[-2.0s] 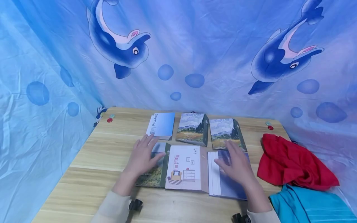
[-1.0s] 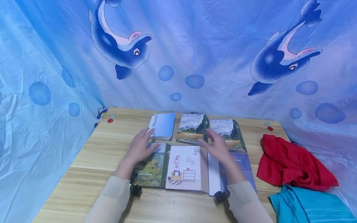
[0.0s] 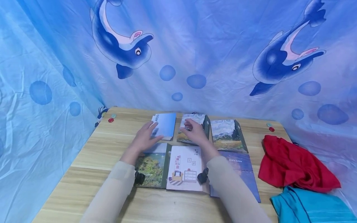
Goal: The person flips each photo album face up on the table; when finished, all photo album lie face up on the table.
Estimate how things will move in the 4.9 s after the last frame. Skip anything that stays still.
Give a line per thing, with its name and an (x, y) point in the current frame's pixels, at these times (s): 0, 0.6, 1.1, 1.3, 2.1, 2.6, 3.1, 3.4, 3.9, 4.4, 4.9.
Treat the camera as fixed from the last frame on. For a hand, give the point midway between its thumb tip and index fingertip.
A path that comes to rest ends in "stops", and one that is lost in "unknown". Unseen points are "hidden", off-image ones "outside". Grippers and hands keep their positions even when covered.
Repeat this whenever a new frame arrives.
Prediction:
blue Polaroid photo album: (163, 126) (163, 126) (163, 126) (163, 125) (163, 123) (165, 120) (166, 118) (165, 119) (163, 120) (160, 121) (158, 122)
left hand: (156, 129) (159, 131) (159, 133) (160, 133) (159, 129) (161, 126) (161, 124) (159, 122) (156, 123) (150, 124) (145, 127)
right hand: (179, 124) (171, 128) (166, 131) (165, 133) (165, 128) (165, 124) (163, 122) (163, 124) (162, 128) (161, 133) (161, 137)

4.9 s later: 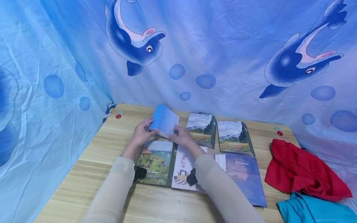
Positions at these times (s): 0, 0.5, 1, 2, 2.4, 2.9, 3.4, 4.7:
left hand: (152, 125) (152, 129) (152, 128) (170, 127) (179, 131) (186, 132) (194, 134) (196, 134)
right hand: (167, 136) (168, 134) (168, 132) (184, 130) (196, 127) (210, 127) (212, 132) (209, 136)

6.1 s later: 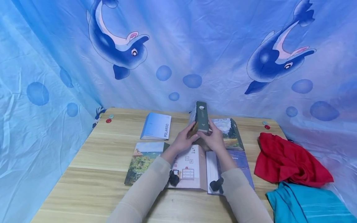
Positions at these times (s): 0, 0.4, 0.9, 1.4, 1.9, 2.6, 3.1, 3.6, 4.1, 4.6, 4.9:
wheat field painting photo album: (200, 120) (198, 119) (190, 120) (188, 121) (189, 123) (190, 127) stops
left hand: (194, 127) (191, 125) (185, 124) (179, 125) (179, 127) (177, 130) (176, 130) (175, 125) (189, 130) (200, 136) (204, 137)
right hand: (200, 125) (195, 124) (190, 130) (192, 134) (194, 135) (197, 136) (197, 135) (204, 132) (216, 130) (230, 132) (234, 134)

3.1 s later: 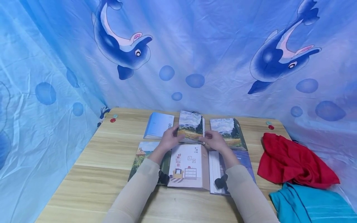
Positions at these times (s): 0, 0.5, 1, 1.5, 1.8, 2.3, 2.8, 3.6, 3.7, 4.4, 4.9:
wheat field painting photo album: (227, 134) (227, 134) (227, 134) (227, 134) (227, 134) (227, 134) (227, 132) (227, 133) (227, 132) (228, 129) (227, 126)
left hand: (178, 130) (178, 125) (191, 130) (202, 135) (206, 137) (212, 137) (216, 138) (222, 139) (222, 140) (223, 140) (222, 137)
right hand: (200, 135) (207, 132) (219, 129) (232, 132) (237, 134) (242, 138) (241, 140) (238, 141) (238, 140) (241, 134) (235, 129)

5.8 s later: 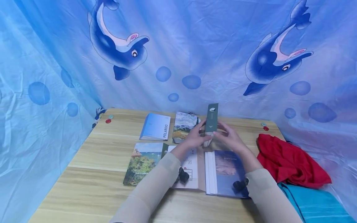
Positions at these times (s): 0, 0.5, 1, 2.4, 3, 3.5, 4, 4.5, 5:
wheat field painting photo album: (211, 123) (207, 122) (204, 123) (216, 127) (222, 130) (223, 132) stops
left hand: (208, 127) (204, 126) (198, 125) (207, 131) (212, 135) (211, 135) (208, 132) (198, 134) (185, 139)
right hand: (213, 127) (207, 132) (206, 133) (219, 137) (226, 138) (232, 136) (228, 132) (221, 132) (215, 134)

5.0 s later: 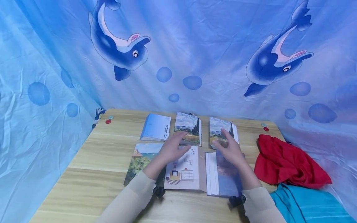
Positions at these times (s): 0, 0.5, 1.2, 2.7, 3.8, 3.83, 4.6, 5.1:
green garden painting photo album: (147, 165) (147, 165) (147, 165) (147, 166) (148, 162) (148, 161) (152, 159) (161, 158)
left hand: (186, 140) (173, 148) (154, 159) (152, 176) (145, 172) (145, 172) (149, 170) (156, 166)
right hand: (215, 135) (208, 141) (191, 148) (163, 162) (164, 161) (164, 161) (159, 161) (164, 160)

